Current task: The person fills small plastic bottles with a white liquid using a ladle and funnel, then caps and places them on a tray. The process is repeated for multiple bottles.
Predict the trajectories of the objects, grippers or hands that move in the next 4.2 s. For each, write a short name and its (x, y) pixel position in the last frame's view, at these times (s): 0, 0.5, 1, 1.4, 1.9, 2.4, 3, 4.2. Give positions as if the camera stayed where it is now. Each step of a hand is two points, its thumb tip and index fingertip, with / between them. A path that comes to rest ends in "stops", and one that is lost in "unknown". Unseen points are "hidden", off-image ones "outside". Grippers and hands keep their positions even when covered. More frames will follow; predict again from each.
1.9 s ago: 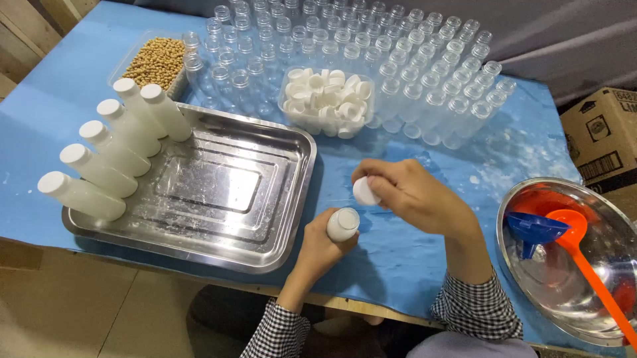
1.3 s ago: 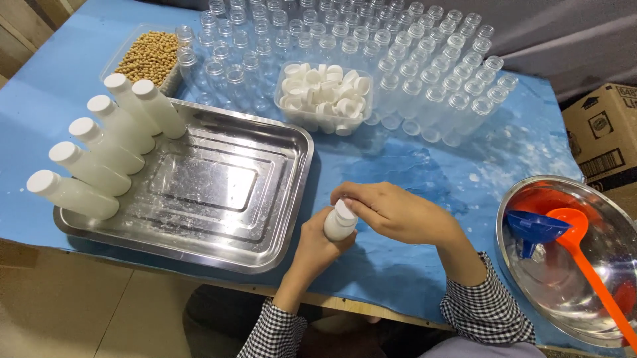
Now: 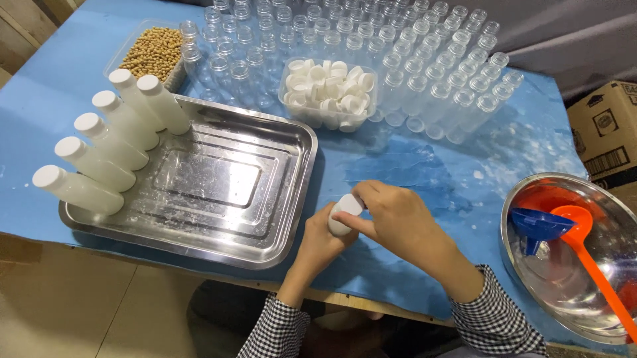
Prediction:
plastic bottle of white liquid: (340, 221) (340, 223) (340, 224) (339, 226) (341, 226) (342, 228) (344, 216) (362, 214)
white bottle cap: (349, 207) (349, 212) (350, 211) (349, 210) (348, 212) (350, 217) (360, 196) (394, 183)
left hand: (364, 228)/(350, 217) (360, 231)/(351, 219) (364, 233)/(352, 219) (363, 232)/(350, 223) (363, 236)/(349, 227) (366, 236)/(353, 227) (362, 226)/(348, 208) (368, 244)/(347, 207)
right hand: (335, 216)/(360, 205) (331, 223)/(364, 210) (331, 221)/(365, 209) (330, 206)/(367, 215) (327, 218)/(359, 208) (328, 221)/(362, 213) (336, 203)/(344, 196) (376, 179)/(366, 189)

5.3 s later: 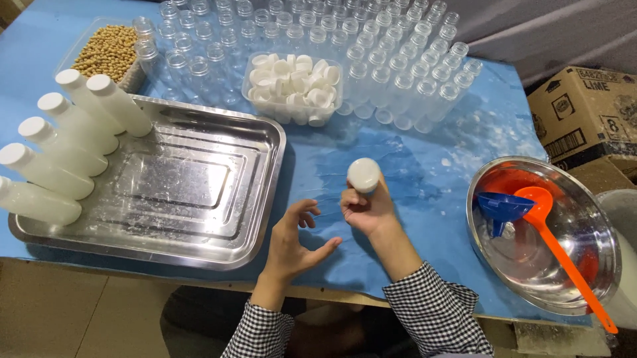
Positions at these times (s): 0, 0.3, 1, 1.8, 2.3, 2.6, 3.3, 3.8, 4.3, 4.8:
plastic bottle of white liquid: (363, 177) (332, 207) (332, 207) (354, 188) (324, 214) (334, 206) (225, 212) (150, 175) (142, 154) (142, 149)
white bottle cap: (355, 178) (352, 179) (355, 176) (359, 187) (343, 185) (314, 185) (204, 186) (115, 154) (109, 130) (112, 126)
left hand: (340, 239)/(314, 204) (340, 232)/(321, 201) (338, 236)/(318, 201) (327, 227)/(305, 200) (334, 239)/(311, 211) (342, 239)/(317, 209) (242, 238)/(212, 208) (175, 192)/(147, 177) (169, 166)/(142, 157) (142, 169)/(131, 161)
right hand: (375, 168)/(349, 180) (328, 183)/(330, 182) (336, 180)/(331, 181) (355, 181)/(339, 188) (319, 194)/(319, 189) (344, 170)/(326, 191) (201, 204)/(216, 190) (109, 169)/(132, 153) (108, 148)/(130, 133) (133, 170)/(145, 138)

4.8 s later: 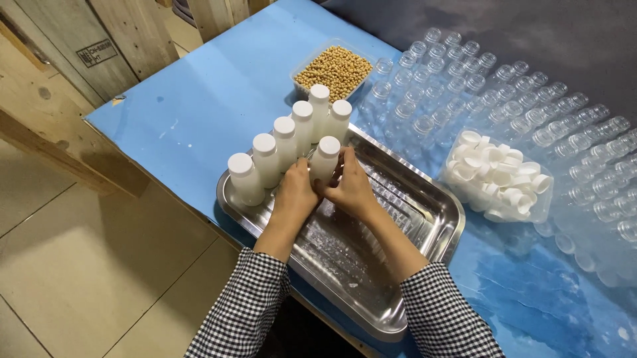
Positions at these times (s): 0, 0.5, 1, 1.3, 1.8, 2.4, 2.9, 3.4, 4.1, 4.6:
plastic bottle of white liquid: (322, 164) (319, 145) (319, 145) (319, 145) (319, 145) (319, 145) (319, 145) hidden hidden hidden
white bottle cap: (329, 146) (324, 123) (324, 123) (324, 123) (324, 123) (324, 123) hidden hidden hidden hidden
left hand: (315, 182)/(308, 170) (316, 180)/(306, 166) (317, 185)/(308, 179) (316, 197)/(310, 181) (386, 258)/(391, 216) (549, 326)/(559, 293) (601, 318)/(587, 290) (622, 300)/(618, 280) (620, 295)/(620, 281) (634, 319)/outside
right hand: (315, 183)/(334, 159) (326, 171)/(332, 158) (326, 171)/(334, 160) (320, 187)/(324, 174) (384, 234)/(384, 222) (574, 334)/(574, 308) (613, 315)/(635, 319) outside outside outside

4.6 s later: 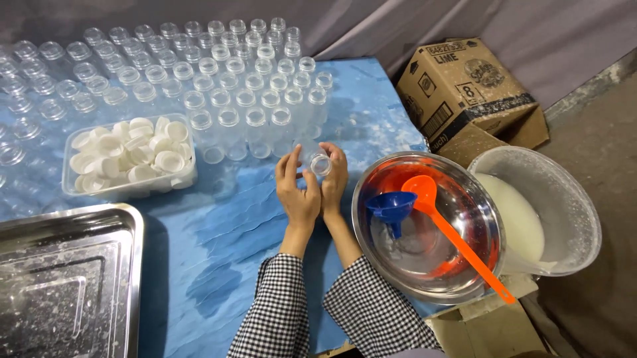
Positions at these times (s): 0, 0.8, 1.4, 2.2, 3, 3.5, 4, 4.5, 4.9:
clear plastic bottle: (317, 169) (436, 248) (454, 236) (430, 226) stops
blue funnel: (391, 208) (391, 207) (391, 207) (466, 181) (459, 197) (459, 197) (454, 196) stops
orange ladle: (452, 234) (452, 234) (452, 234) (452, 234) (452, 234) (465, 246) (489, 238) (510, 252) (594, 218)
left hand: (302, 171)/(297, 147) (432, 259)/(435, 205) (369, 218)/(371, 209) (417, 188)/(443, 181) (399, 212)/(408, 187) (426, 207)/(421, 221) (414, 175)/(417, 205) (417, 180)/(418, 207) (416, 184)/(413, 204)
right hand: (337, 153)/(322, 147) (403, 259)/(443, 214) (444, 244)/(463, 226) (419, 229)/(431, 207) (454, 255)/(474, 253) (480, 278)/(481, 282) (510, 256)/(505, 239) (502, 276)/(495, 257) (596, 271)/(595, 254)

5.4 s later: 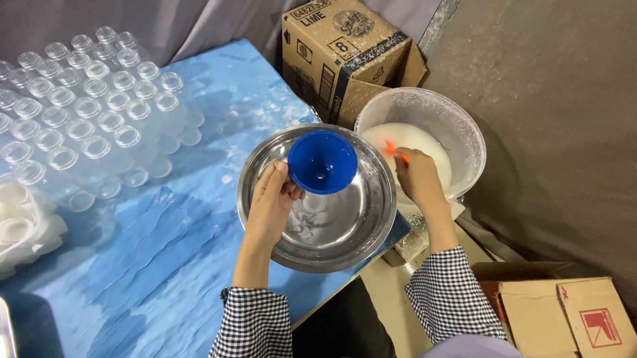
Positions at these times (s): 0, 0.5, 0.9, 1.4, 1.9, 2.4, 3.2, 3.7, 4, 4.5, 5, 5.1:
orange ladle: (397, 153) (405, 162) (393, 164) (412, 159) (399, 170) (397, 163) (400, 168) (414, 162) (414, 148) (420, 155) (417, 162) (426, 158)
right hand: (394, 158)/(393, 155) (406, 167)/(410, 175) (385, 159)/(382, 161) (413, 159)/(414, 170) (393, 174)/(394, 176) (398, 170)/(395, 162) (391, 165)/(389, 162) (412, 164)/(413, 169) (423, 155)/(421, 147) (419, 164)/(415, 154) (429, 162)/(420, 157) (443, 159)/(434, 156)

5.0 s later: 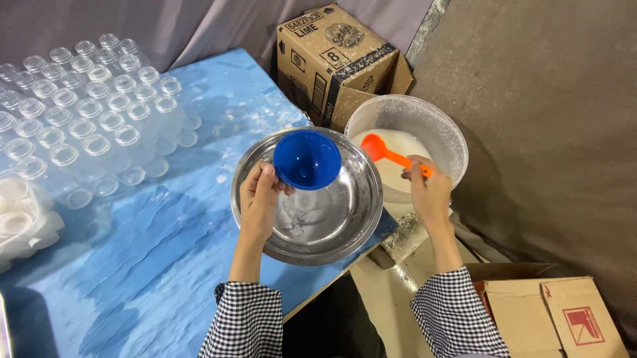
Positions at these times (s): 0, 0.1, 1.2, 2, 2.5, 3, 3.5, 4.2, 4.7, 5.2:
orange ladle: (395, 157) (403, 151) (416, 145) (377, 183) (367, 193) (373, 188) (407, 147) (393, 154) (400, 152) (420, 147)
right hand: (414, 163)/(406, 159) (426, 160)/(418, 157) (482, 175)/(460, 166) (436, 233)/(419, 214) (421, 251)/(406, 231) (429, 248)/(417, 230) (427, 165)/(421, 159) (416, 159)/(407, 155) (433, 166)/(422, 162) (487, 176)/(466, 166)

